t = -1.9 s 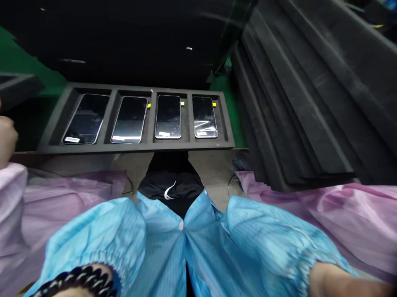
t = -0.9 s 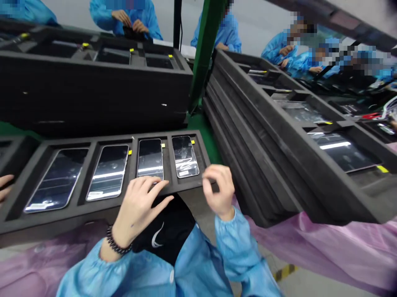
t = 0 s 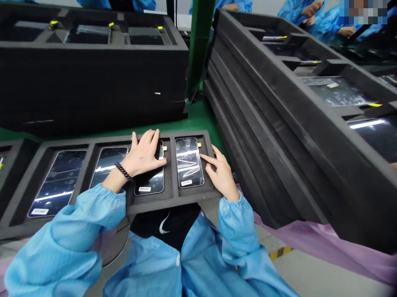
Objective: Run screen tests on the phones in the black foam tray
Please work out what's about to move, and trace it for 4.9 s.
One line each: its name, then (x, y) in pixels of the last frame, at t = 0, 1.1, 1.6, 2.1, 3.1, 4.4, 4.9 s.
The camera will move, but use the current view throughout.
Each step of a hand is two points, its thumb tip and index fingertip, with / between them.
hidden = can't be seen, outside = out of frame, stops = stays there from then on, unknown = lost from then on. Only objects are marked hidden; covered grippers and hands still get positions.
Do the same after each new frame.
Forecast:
black foam tray with four phones: (131, 171) (131, 171) (131, 171) (131, 171) (121, 135) (121, 137) (121, 139)
left hand: (166, 157)/(160, 130) (153, 161)/(151, 131) (140, 165)/(145, 149) (131, 144)/(140, 136) (59, 101)/(62, 90) (139, 140)/(136, 118) (128, 138)/(126, 117)
right hand: (209, 164)/(199, 155) (191, 158)/(188, 162) (196, 163)/(189, 156) (202, 143)/(198, 136) (207, 113)/(210, 102) (206, 124)/(213, 107) (193, 125)/(191, 109)

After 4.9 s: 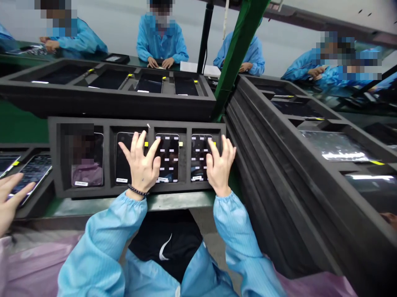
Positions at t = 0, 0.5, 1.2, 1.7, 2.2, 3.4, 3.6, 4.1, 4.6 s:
black foam tray with four phones: (151, 158) (150, 162) (145, 148) (143, 150) (140, 150) stops
left hand: (156, 157)/(158, 140) (91, 161)/(65, 146) (52, 144)/(58, 151) (42, 148)/(52, 152) (151, 156)/(152, 139) (169, 154)/(168, 134) (155, 162)/(157, 140) (158, 165)/(158, 146) (150, 177)/(152, 157)
right hand: (210, 154)/(209, 140) (220, 154)/(227, 143) (219, 143)/(215, 142) (218, 147)/(213, 148) (198, 145)/(193, 133) (206, 154)/(201, 144) (203, 156)/(198, 147) (201, 167)/(194, 157) (194, 167)/(191, 155)

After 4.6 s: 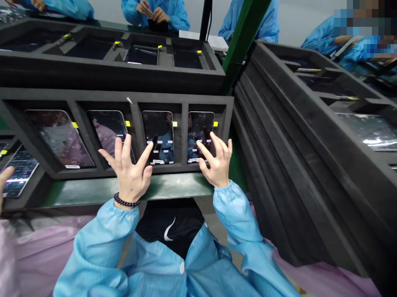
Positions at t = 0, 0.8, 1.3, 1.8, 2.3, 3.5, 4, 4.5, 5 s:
left hand: (151, 166)/(151, 144) (161, 160)/(163, 142) (154, 173)/(157, 153) (160, 171)/(163, 153) (142, 182)/(144, 162) (141, 185)/(144, 164) (136, 185)/(141, 164) (130, 180)/(136, 161) (81, 85)/(92, 66)
right hand: (199, 155)/(195, 142) (209, 164)/(203, 153) (197, 163)/(193, 152) (198, 169)/(191, 164) (208, 168)/(200, 163) (156, 173)/(150, 164) (184, 165)/(177, 155) (165, 172)/(162, 164) (174, 162)/(169, 160)

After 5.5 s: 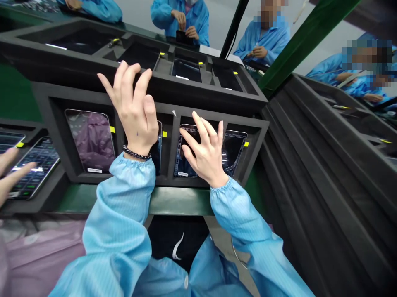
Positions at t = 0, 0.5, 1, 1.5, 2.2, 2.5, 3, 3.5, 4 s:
left hand: (148, 96)/(154, 72) (147, 97)/(152, 71) (149, 98)/(151, 71) (147, 98)/(151, 71) (144, 103)/(150, 71) (146, 103)/(152, 71) (143, 103)/(150, 71) (146, 101)/(153, 70) (147, 100)/(150, 68)
right hand: (183, 144)/(180, 131) (184, 142)/(181, 131) (187, 143)/(184, 130) (208, 147)/(205, 133) (209, 177)/(200, 173) (203, 181)/(196, 173) (209, 175)/(197, 171) (183, 149)/(178, 136) (175, 184)/(174, 180)

